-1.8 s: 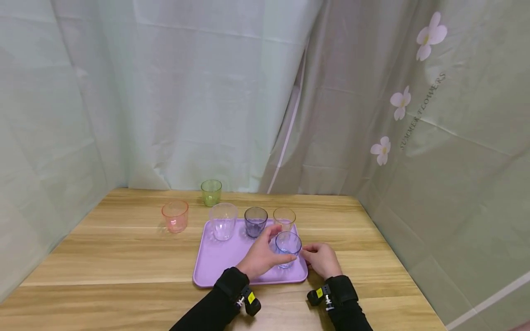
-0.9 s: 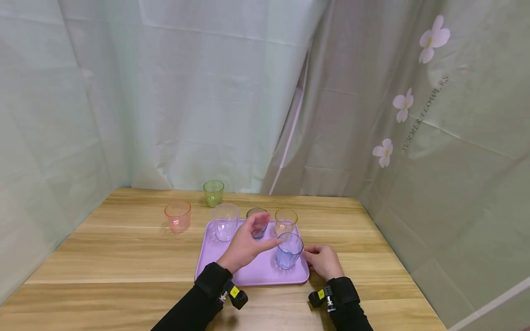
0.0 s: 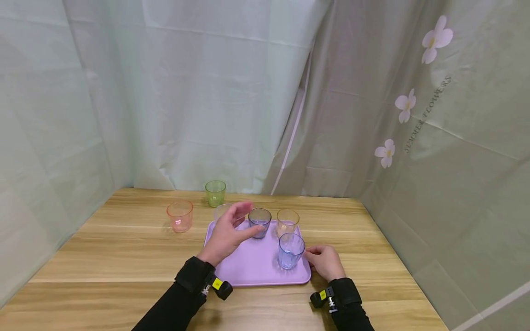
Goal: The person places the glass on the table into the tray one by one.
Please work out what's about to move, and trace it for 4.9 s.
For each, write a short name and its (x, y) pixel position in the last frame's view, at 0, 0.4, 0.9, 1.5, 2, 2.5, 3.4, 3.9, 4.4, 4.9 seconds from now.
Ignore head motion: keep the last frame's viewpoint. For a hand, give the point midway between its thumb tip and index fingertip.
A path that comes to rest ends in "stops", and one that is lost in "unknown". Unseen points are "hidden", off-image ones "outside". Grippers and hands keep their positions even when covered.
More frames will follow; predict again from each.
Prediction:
left hand: (247, 217) (233, 208) (216, 203) (197, 197) (182, 188) (167, 187) (170, 204) (172, 210) stops

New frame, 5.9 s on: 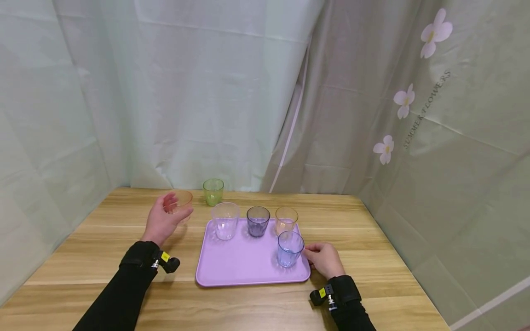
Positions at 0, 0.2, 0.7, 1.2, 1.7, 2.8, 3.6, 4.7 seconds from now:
pink translucent glass: (181, 208) (181, 207) (185, 203) (188, 200) (192, 197) (207, 199) (220, 205) (234, 210)
left hand: (172, 200) (173, 199) (176, 196) (181, 192) (186, 189) (201, 192) (213, 199) (228, 205)

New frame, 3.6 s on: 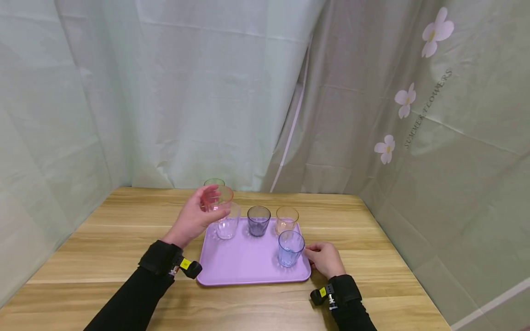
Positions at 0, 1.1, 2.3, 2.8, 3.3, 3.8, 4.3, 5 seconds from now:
pink translucent glass: (220, 204) (235, 210) (249, 225) (253, 236) (255, 242) (256, 247) stops
left hand: (214, 198) (228, 204) (243, 222) (248, 234) (251, 240) (252, 244) (253, 247) (254, 248)

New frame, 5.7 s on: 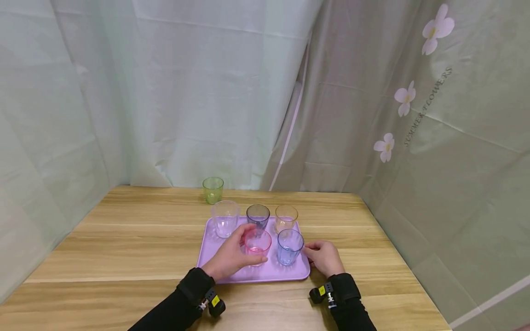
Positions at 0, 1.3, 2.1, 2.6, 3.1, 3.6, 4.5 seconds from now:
left hand: (252, 242) (242, 224) (226, 210) (216, 200) (203, 191) (193, 186) (191, 190)

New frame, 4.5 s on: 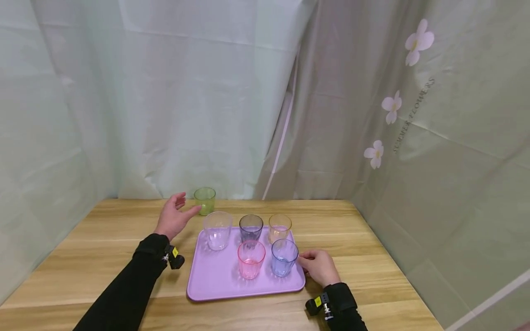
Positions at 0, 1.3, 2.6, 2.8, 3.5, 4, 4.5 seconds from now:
green translucent glass: (205, 200) (205, 200) (206, 198) (207, 199) (201, 196) (201, 191) (205, 189)
left hand: (182, 200) (188, 201) (193, 199) (192, 199) (187, 193) (188, 188) (191, 187)

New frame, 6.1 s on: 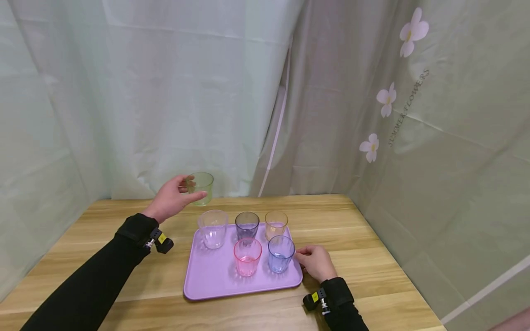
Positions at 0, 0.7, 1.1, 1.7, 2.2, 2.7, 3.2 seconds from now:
green translucent glass: (201, 188) (205, 197) (204, 202) (204, 216) (207, 231) (209, 251) (211, 260)
left hand: (190, 186) (195, 194) (194, 199) (194, 213) (197, 228) (198, 249) (199, 258)

